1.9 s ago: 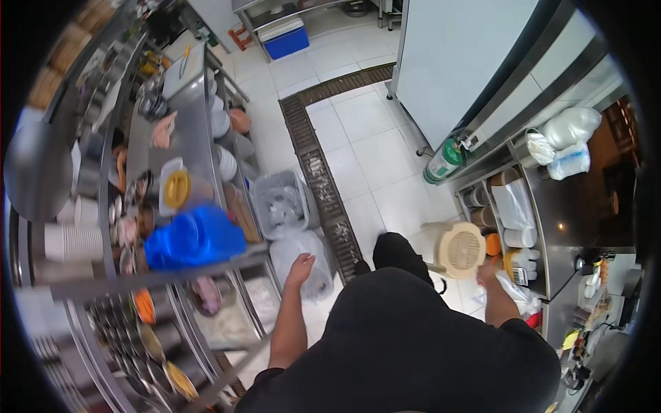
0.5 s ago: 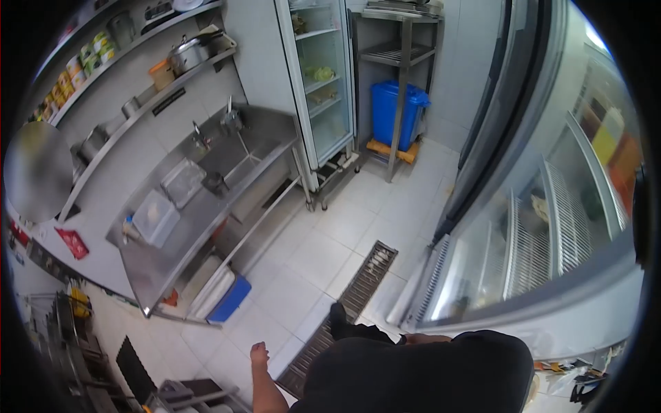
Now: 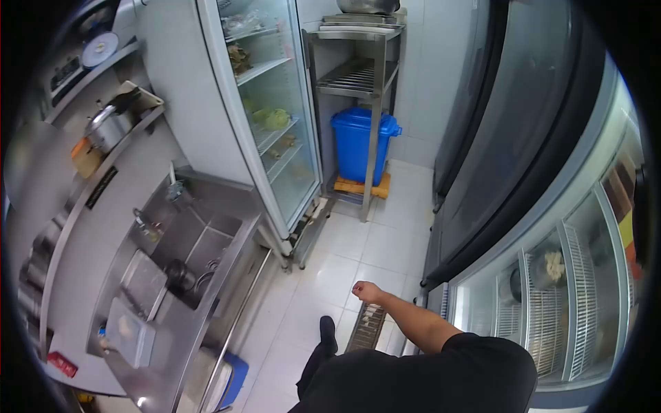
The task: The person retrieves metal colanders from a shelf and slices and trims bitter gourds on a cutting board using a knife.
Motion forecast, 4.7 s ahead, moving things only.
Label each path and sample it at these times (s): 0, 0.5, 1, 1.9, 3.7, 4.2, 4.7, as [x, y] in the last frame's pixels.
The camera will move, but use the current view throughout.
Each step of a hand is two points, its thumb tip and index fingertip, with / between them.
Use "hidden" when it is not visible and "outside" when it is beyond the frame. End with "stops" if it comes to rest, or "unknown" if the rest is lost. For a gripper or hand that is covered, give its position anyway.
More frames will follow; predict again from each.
perforated steel colander: [368, 5] [368, 5] [368, 5] [373, 2] [367, 0] outside outside
left hand: [305, 398]/[302, 398] [303, 240]/[303, 245] [344, 57]/[342, 51] outside outside unknown
right hand: [354, 293]/[356, 292] [421, 306]/[425, 312] [438, 118]/[438, 121] outside outside unknown

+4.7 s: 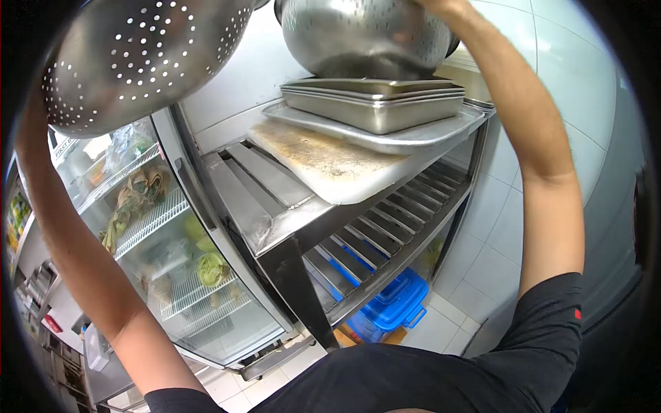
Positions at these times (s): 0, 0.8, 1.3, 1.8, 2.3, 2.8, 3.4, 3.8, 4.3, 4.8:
perforated steel colander: [145, 57] [109, 162] [105, 214] [139, 305] [148, 369] outside hidden hidden hidden hidden
solid steel basin: hidden hidden [444, 24] hidden hidden hidden outside hidden hidden hidden

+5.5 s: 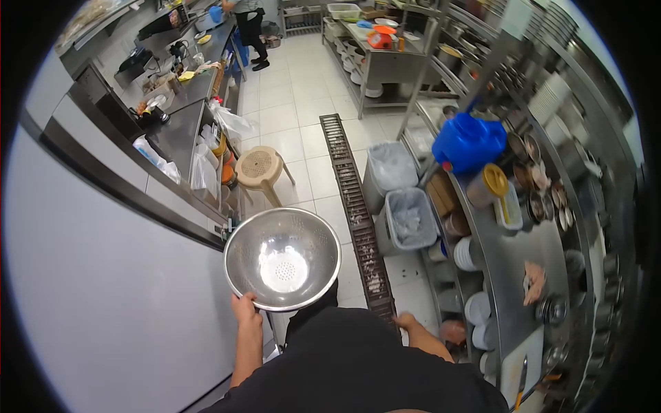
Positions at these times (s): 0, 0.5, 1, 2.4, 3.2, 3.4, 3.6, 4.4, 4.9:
perforated steel colander: [282, 259] [321, 143] [299, 81] [337, 5] outside stops
left hand: [254, 296]/[245, 284] [289, 165]/[284, 159] [280, 93]/[271, 92] [293, 17]/[293, 20] outside outside/[327, 3] outside/[331, 5] [323, 1]/[324, 2] [324, 1]/[323, 2]
right hand: [389, 317]/[392, 319] [389, 185]/[383, 193] [332, 87]/[329, 92] [356, 5]/[358, 6] outside stops

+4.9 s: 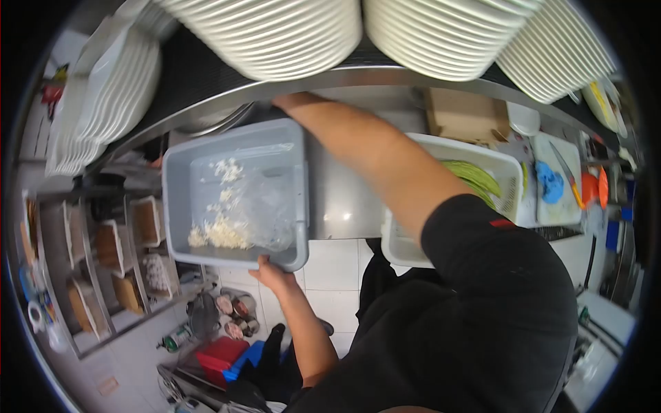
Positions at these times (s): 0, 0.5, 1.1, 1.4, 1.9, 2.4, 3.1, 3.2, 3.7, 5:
perforated steel colander: [217, 120] [233, 110] [247, 83] stops
solid steel basin: [222, 127] [242, 120] hidden hidden hidden hidden hidden hidden hidden hidden
gray plastic tub: [236, 194] [246, 193] [253, 198] stops
blue cloth: [549, 183] [549, 183] [550, 181] [544, 175] [535, 195] [526, 193] stops
knife with orange handle: [568, 176] [568, 176] [568, 176] [568, 176] [568, 176] [566, 175] [545, 217] [546, 227] [575, 237] [566, 228]
green bitter gourd: [524, 180] [524, 180] [524, 180] [524, 180] [522, 183] [561, 197] [569, 204] [577, 206] [572, 190] [572, 189]
left hand: [266, 254]/[252, 252] [258, 252]/[252, 249] [352, 254]/[306, 258] [540, 218]/[539, 197] [528, 192]/[519, 185] [556, 207]/[557, 192] [575, 207]/[565, 202] [582, 209]/[574, 204] [571, 198]/[574, 186] [570, 208]/[575, 192]
right hand: [278, 68]/[279, 68] [294, 95]/[299, 93] [550, 195]/[557, 187] [552, 192]/[557, 184] [542, 208]/[543, 196] [578, 199]/[583, 185] [561, 239]/[561, 226] [564, 248]/[562, 235] [579, 250]/[576, 250] [577, 239]/[574, 246]

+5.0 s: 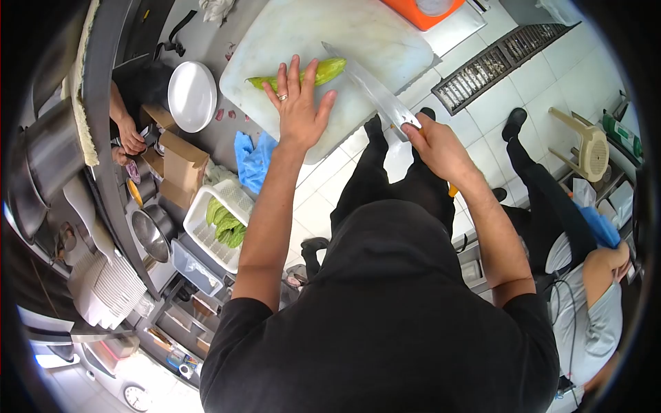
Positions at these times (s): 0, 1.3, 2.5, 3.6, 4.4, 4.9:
knife with orange handle: [390, 105] [390, 111] [370, 119] [315, 84] [380, 108] [401, 90]
green bitter gourd: [297, 76] [336, 91] [364, 104] [364, 91] [269, 66] [255, 92]
left hand: [333, 94]/[316, 63] [340, 94]/[291, 63] [344, 106]/[301, 81] [375, 109]/[360, 83] [258, 63]/[237, 64] [227, 137]/[210, 128]
right hand: [406, 127]/[421, 135] [404, 136]/[417, 140] [383, 142]/[394, 144] [366, 137]/[374, 139] [393, 144]/[410, 144] [414, 124]/[430, 127]

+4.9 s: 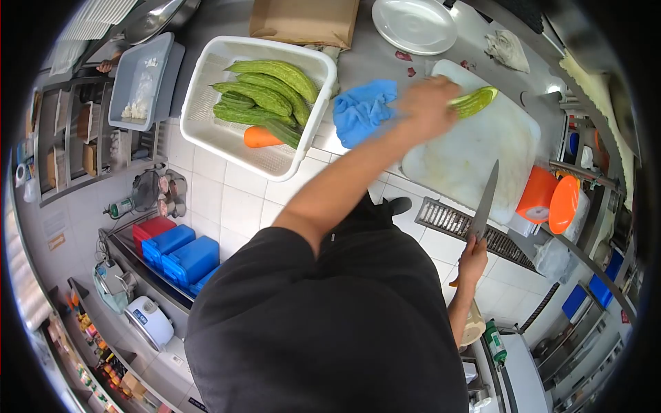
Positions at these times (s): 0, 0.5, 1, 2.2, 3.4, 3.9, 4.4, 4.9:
knife with orange handle: [481, 215] [480, 218] [482, 219] [488, 243] [491, 225] [491, 214] [475, 233] [472, 216]
green bitter gourd: [279, 72] [278, 70] [237, 57] [488, 168] [483, 161] [485, 165] [475, 187] [475, 185]
left hand: [450, 111]/[451, 88] [298, 93]/[316, 75] [241, 67]/[244, 35] [489, 202]/[509, 183] [496, 185]/[506, 163] [497, 189]/[508, 166] [485, 196]/[493, 165] [485, 195]/[493, 164]
right hand: [472, 237]/[472, 245] [473, 236]/[473, 243] [475, 237]/[474, 245] [482, 258]/[470, 263] [486, 239]/[479, 245] [486, 226]/[476, 234] [469, 250]/[462, 256] [469, 226]/[463, 229]

